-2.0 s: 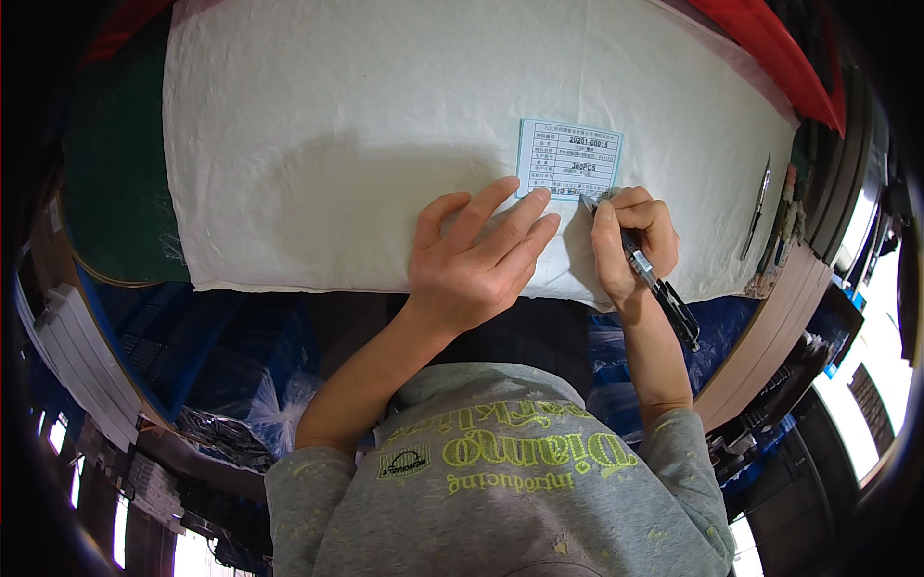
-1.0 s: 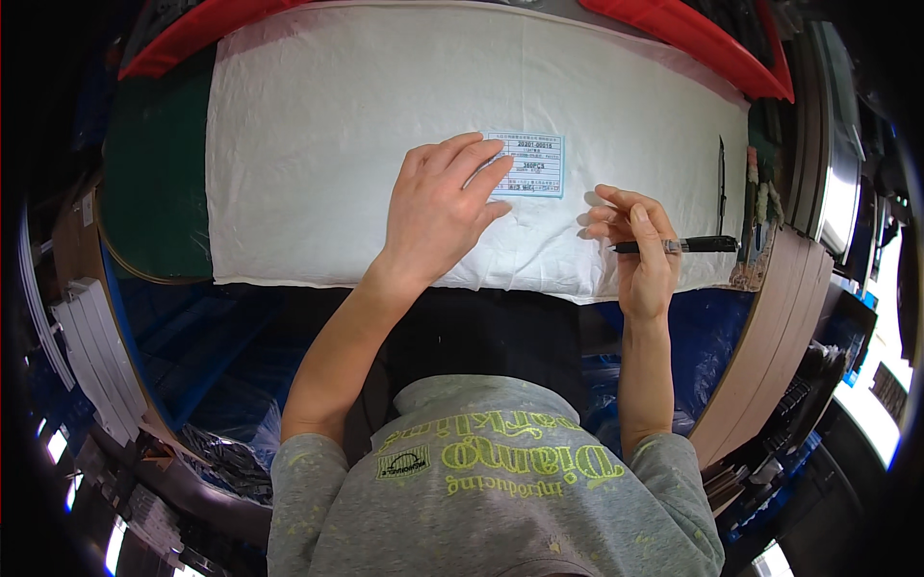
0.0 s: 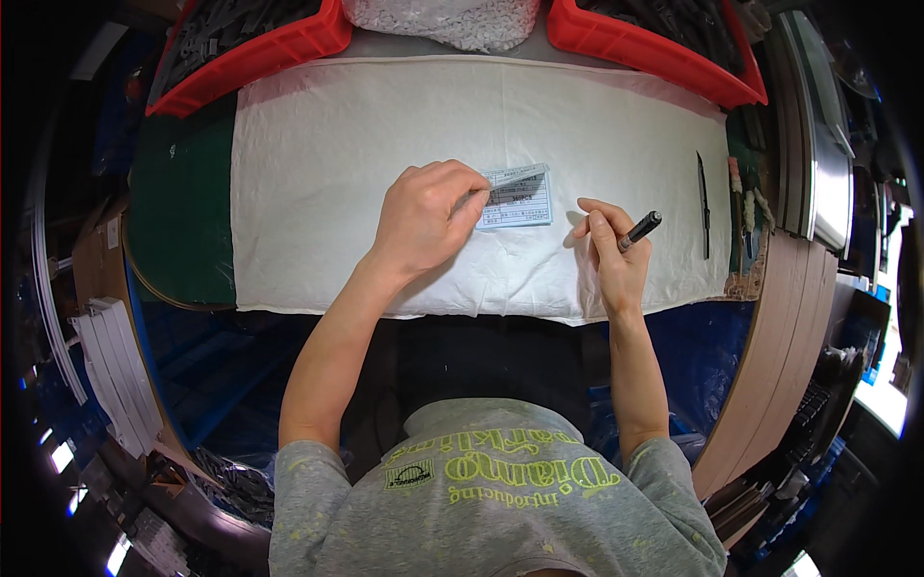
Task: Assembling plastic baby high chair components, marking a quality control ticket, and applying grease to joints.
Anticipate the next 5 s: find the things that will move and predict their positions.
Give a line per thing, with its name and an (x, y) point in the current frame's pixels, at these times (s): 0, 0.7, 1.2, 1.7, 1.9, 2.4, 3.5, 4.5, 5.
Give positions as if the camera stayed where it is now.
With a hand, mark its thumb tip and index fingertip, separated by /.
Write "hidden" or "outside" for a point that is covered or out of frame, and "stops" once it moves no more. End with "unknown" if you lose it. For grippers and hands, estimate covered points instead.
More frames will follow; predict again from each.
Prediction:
light blue paper ticket strip: (514, 196) (556, 270) (475, 146) (481, 173) (482, 179) (502, 198) (508, 210) (520, 235) (513, 215)
black pen: (635, 234) (623, 224) (608, 205) (613, 207) (602, 212) (572, 201) (549, 275) (593, 249) (585, 245)
left hand: (481, 196)/(481, 184) (504, 343)/(519, 335) (330, 82)/(348, 62) (366, 58)/(377, 59) (377, 62)/(386, 63) (447, 143)/(456, 151) (470, 172)/(470, 163) (485, 268)/(497, 256) (481, 209)/(477, 184)
right hand: (592, 213)/(578, 205) (564, 236)/(563, 215) (566, 233)/(572, 220) (570, 237)/(570, 244) (562, 242)/(563, 248) (549, 230)/(551, 229) (568, 272)/(548, 253) (580, 262)/(570, 245) (573, 257)/(558, 239)

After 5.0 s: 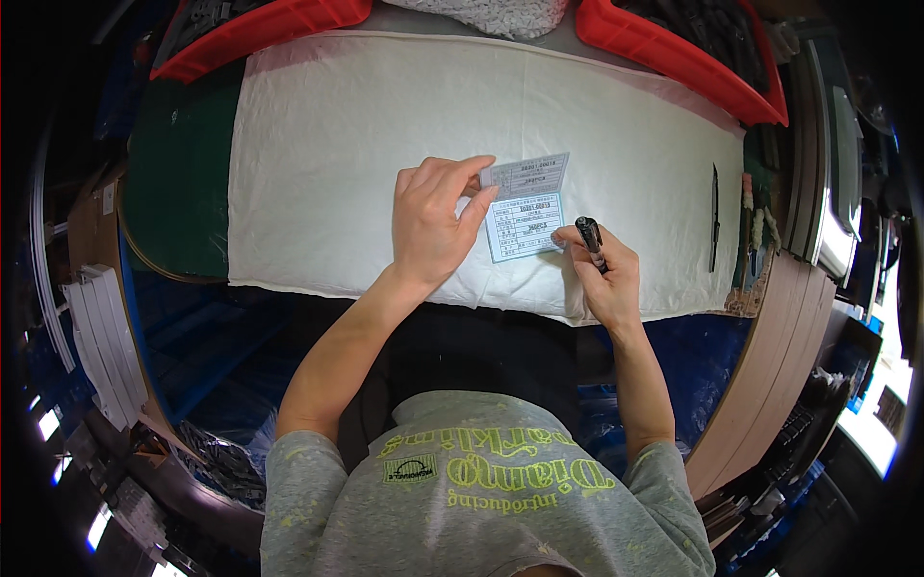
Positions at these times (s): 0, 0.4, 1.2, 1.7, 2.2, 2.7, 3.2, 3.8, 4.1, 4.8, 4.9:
light blue paper ticket strip: (525, 208) (519, 193) (519, 185) stops
black pen: (593, 245) (675, 236) (609, 216) (606, 216) (605, 216) (607, 216) (628, 236) (619, 234) (616, 234) (589, 239) (588, 240)
left hand: (492, 198)/(490, 172) (514, 251)/(524, 224) (523, 251)/(542, 226) (522, 251)/(542, 226) unknown
right hand: (580, 255)/(567, 236) (620, 211)/(594, 189) (548, 185)/(566, 189) (548, 181)/(565, 190) (549, 182)/(567, 191) (552, 181)/(570, 189) (567, 199)/(584, 205) (562, 201)/(578, 206) (562, 199)/(579, 205) (530, 204)/(547, 208) (531, 204)/(546, 209)

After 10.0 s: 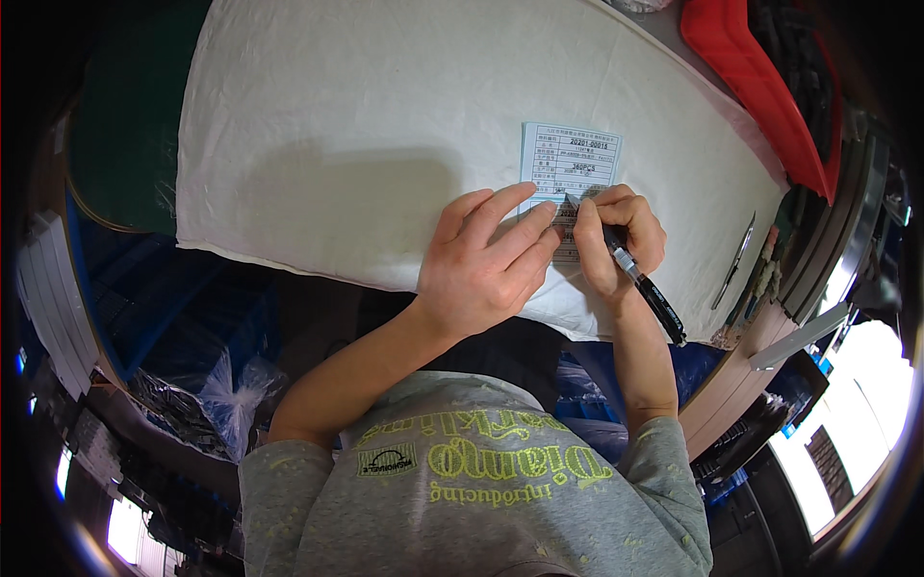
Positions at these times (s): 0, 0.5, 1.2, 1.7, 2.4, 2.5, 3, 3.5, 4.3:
light blue paper ticket strip: (569, 189) (569, 189) (569, 189) (569, 189) (561, 192) (563, 196) (562, 237) (557, 220) (548, 258)
black pen: (631, 268) (633, 268) (632, 270) (656, 270) (648, 295) (648, 292) (675, 302) (662, 288) (653, 289)
right hand: (579, 202)/(597, 217) (580, 202)/(598, 215) (583, 201)/(601, 217) (609, 208)/(624, 224) (604, 265)/(590, 230) (606, 262)/(591, 228) (646, 265)/(629, 236) (624, 257)/(612, 226) (604, 266)/(581, 259)

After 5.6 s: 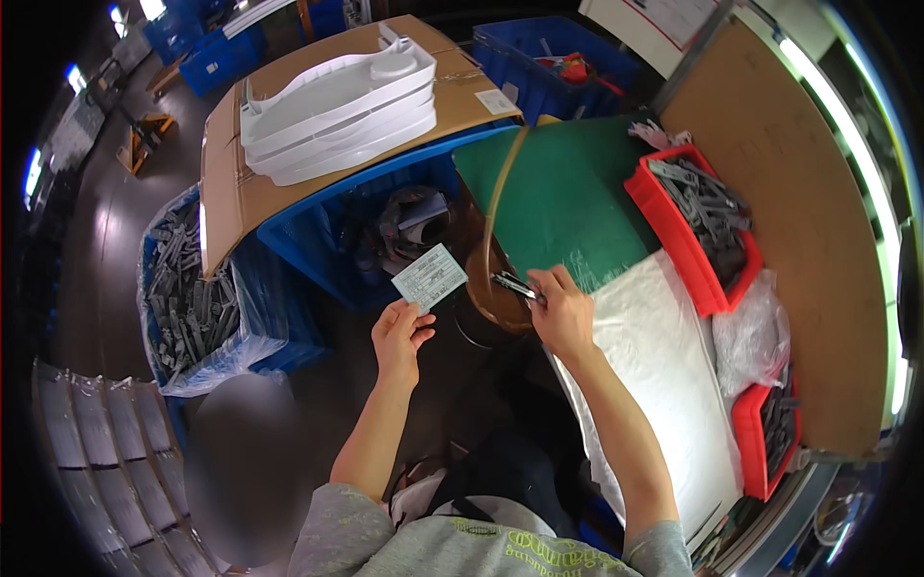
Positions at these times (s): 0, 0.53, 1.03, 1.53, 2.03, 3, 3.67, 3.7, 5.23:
light blue paper ticket strip: (429, 278) (401, 270) (498, 184) (532, 220) (528, 227) hidden hidden hidden hidden
black pen: (518, 287) (456, 185) (533, 132) (531, 131) (501, 149) (736, 510) hidden hidden hidden
green table mat: (566, 199) (558, 191) (575, 230) (571, 233) (562, 221) (602, 229) stops
white plastic high chair tray: outside outside outside outside outside outside outside outside (669, 486)
left hand: (415, 304)/(418, 301) (392, 295)/(395, 291) (487, 202)/(486, 200) (519, 233)/(510, 216) (518, 236)/(507, 204) (629, 418)/(640, 411) (615, 424)/(625, 420) (616, 423)/(626, 418) (627, 392)/(625, 387)
right hand: (533, 292)/(534, 280) (480, 189)/(481, 163) (544, 145)/(541, 113) (542, 146)/(541, 114) (519, 158)/(518, 128) (724, 512)/(733, 509) outside outside (686, 537)/(681, 520)

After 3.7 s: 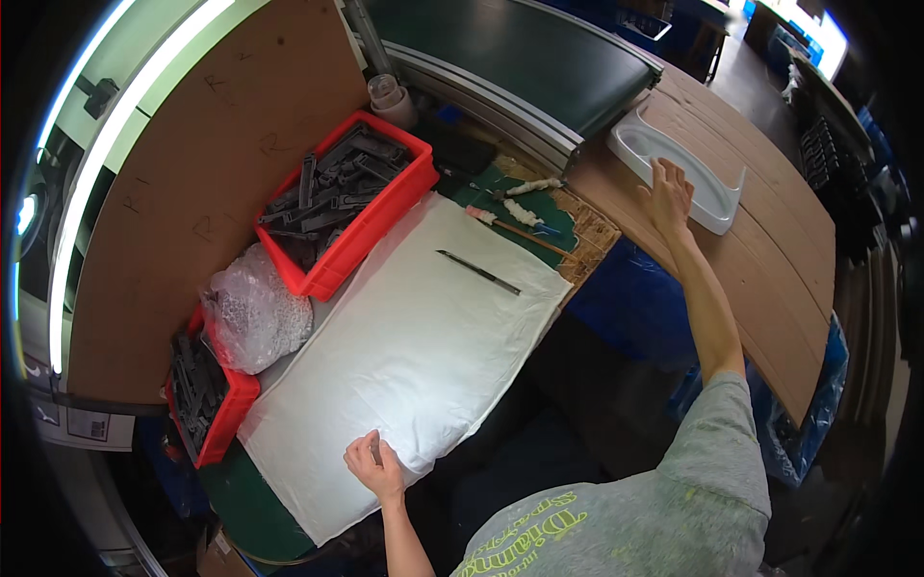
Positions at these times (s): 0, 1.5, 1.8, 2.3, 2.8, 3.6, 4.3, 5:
white plastic high chair tray: (679, 173) (388, 460) (377, 445) (396, 394) (377, 412) (385, 402) (389, 401) (394, 392)
cutting pliers with white-wrapped handles: (520, 199) (520, 199) (520, 199) (520, 199) (549, 195) (408, 399) (406, 400) (416, 396)
left hand: (387, 443)/(380, 433) (333, 493)/(339, 472) (327, 490)/(320, 467) (334, 462)/(326, 451) (407, 468)/(395, 456) (431, 439)/(420, 429) (431, 440)/(420, 430) (409, 408)/(406, 406)
right hand: (639, 189)/(648, 160) (485, 346)/(475, 335) (480, 356)/(471, 330) (507, 284)/(485, 257) (561, 210)/(556, 172) (471, 377)/(413, 376) (468, 376)/(416, 386) (467, 370)/(413, 386)

